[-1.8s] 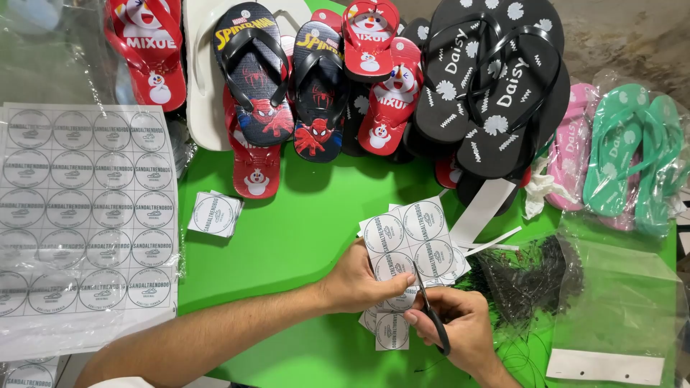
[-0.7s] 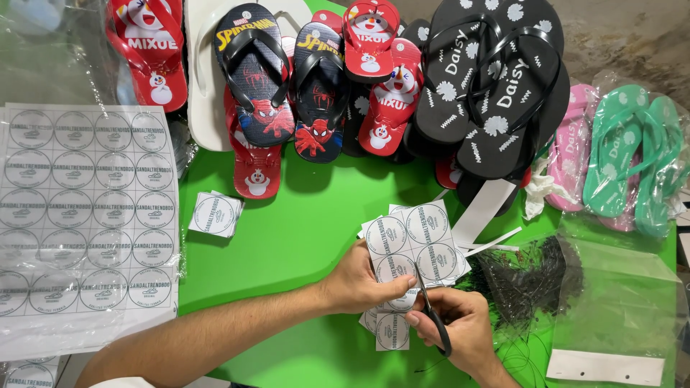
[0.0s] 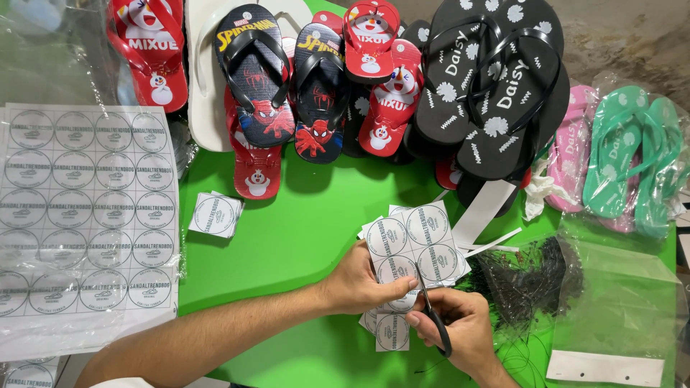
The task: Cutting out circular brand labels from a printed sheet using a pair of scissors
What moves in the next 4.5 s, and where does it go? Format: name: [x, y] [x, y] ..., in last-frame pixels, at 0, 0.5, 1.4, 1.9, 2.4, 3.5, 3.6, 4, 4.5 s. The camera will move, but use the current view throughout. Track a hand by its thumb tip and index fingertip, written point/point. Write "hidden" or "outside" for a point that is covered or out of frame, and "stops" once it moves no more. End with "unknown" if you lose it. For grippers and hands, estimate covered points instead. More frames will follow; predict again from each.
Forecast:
left hand: [414, 279]/[419, 260] [415, 279]/[420, 264] [415, 281]/[420, 266] [414, 281]/[421, 267] [414, 282]/[419, 267] [417, 286]/[423, 276] stops

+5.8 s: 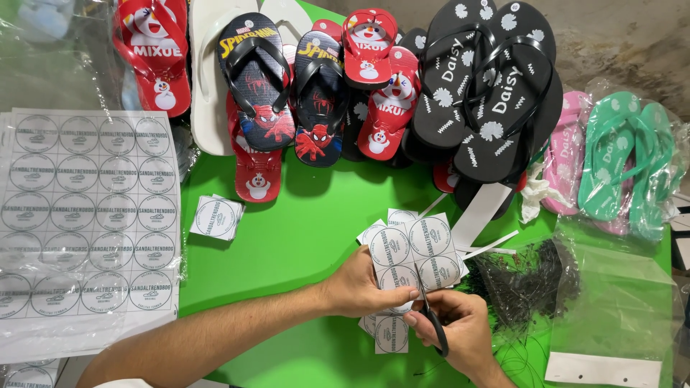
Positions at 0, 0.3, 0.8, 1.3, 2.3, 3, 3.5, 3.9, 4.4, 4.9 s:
black-handled scissors: [428, 310] [429, 310] [427, 310] [440, 312] [486, 292] [473, 291] [485, 283] [470, 291] [429, 305] [429, 303]
small sheet of four circular labels: [413, 258] [414, 258] [415, 259] [404, 242] [426, 266] [421, 261] [424, 250] [411, 260] [386, 226] [390, 220]
left hand: [417, 290]/[425, 275] [417, 291]/[426, 271] [418, 288]/[424, 280] [408, 273]/[410, 262] [410, 271]/[407, 259] [414, 283]/[409, 259] [396, 264]/[403, 250] [416, 290]/[427, 269] [405, 256]/[404, 255] [403, 252]/[402, 257]
right hand: [405, 317]/[412, 312] [406, 317]/[413, 310] [406, 317]/[411, 308] [414, 314]/[422, 303] [457, 291]/[470, 278] [446, 287]/[458, 276] [458, 282]/[473, 269] [442, 287]/[457, 275] [407, 311]/[410, 302] [408, 308]/[408, 300]

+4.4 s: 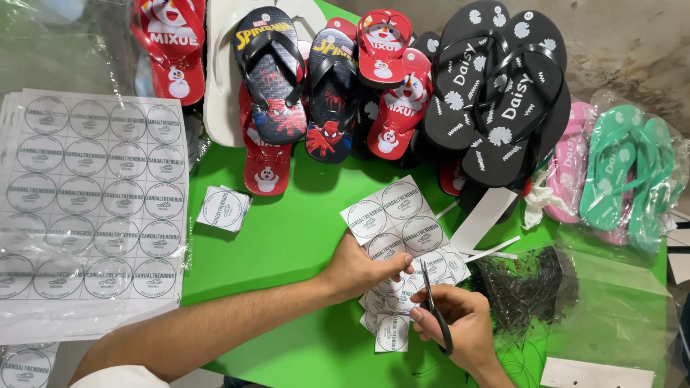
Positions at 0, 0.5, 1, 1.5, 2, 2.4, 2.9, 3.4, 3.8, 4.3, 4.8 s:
small sheet of four circular labels: [395, 225] [399, 220] [410, 218] [408, 221] [409, 224] [408, 224] [407, 225] [408, 227] stops
left hand: [412, 256]/[411, 255] [410, 252]/[409, 257] [413, 255]/[407, 253] [410, 256]/[408, 252] [411, 259]/[407, 256] [410, 260]/[404, 260] [411, 260]/[401, 266] [412, 264]/[404, 266] [412, 263]/[401, 269] stops
right hand: [411, 311]/[414, 303] [412, 308]/[412, 300] [412, 309]/[411, 301] [410, 309]/[411, 304] [409, 309]/[412, 306] [407, 309]/[412, 313] [407, 311]/[413, 317] [407, 311]/[415, 318] [407, 311]/[416, 321] stops

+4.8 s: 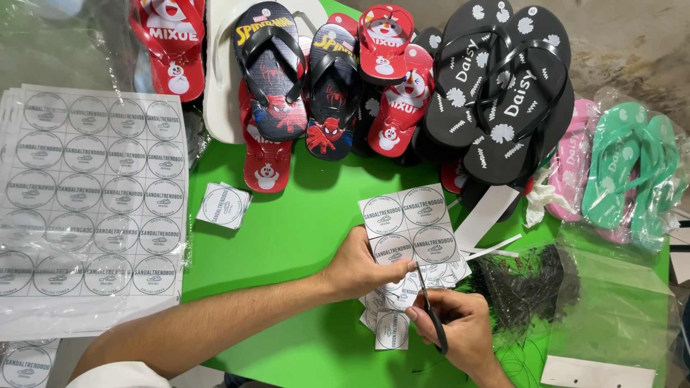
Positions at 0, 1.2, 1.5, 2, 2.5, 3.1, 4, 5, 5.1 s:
left hand: [413, 263]/[400, 268] [412, 265]/[412, 257] [411, 263]/[415, 245] [412, 263]/[417, 248] [412, 263]/[412, 254] [413, 265]/[412, 253] [414, 266]/[413, 258] [417, 270]/[418, 250] [417, 270]/[416, 257]

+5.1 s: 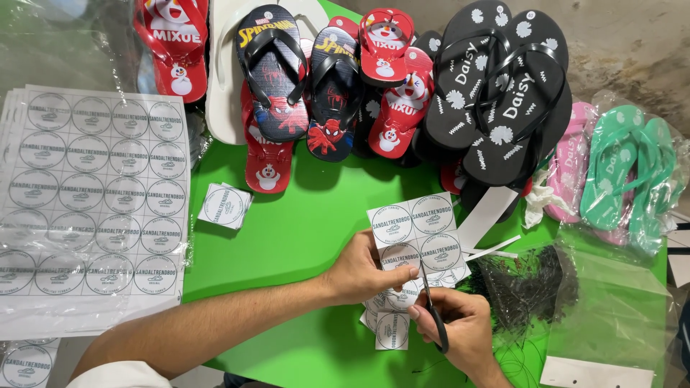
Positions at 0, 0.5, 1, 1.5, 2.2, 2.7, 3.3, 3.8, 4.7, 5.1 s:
left hand: [417, 270]/[416, 257] [417, 270]/[419, 252] [417, 271]/[420, 257] [417, 272]/[419, 260] [417, 274]/[422, 248] [419, 275]/[418, 258] [418, 276]/[416, 264] [419, 276]/[417, 263] [418, 279]/[416, 272] [420, 279]/[416, 270]

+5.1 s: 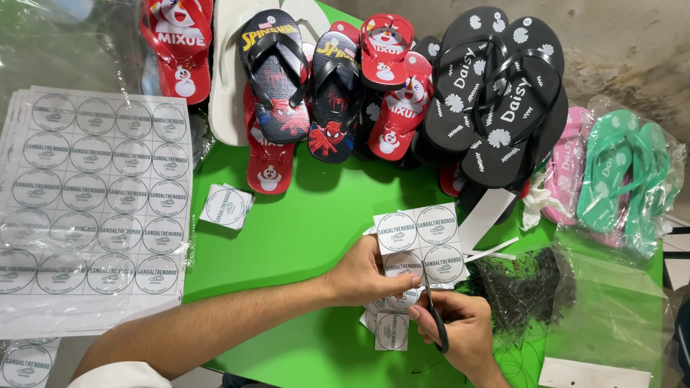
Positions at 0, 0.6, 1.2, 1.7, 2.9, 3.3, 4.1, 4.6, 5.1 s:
left hand: [419, 279]/[416, 271] [418, 280]/[411, 279] [418, 281]/[410, 281] [411, 274]/[400, 272] [410, 254]/[401, 272] [413, 257]/[399, 274] [413, 258]/[390, 274] [413, 259]/[391, 275] [400, 243]/[389, 259]
right hand: [410, 309]/[414, 312] [411, 309]/[415, 312] [411, 309]/[415, 312] [411, 311]/[416, 314] [409, 311]/[416, 314] [410, 311]/[414, 310] [411, 312]/[418, 308] [410, 311]/[417, 308] [414, 308]/[420, 297]

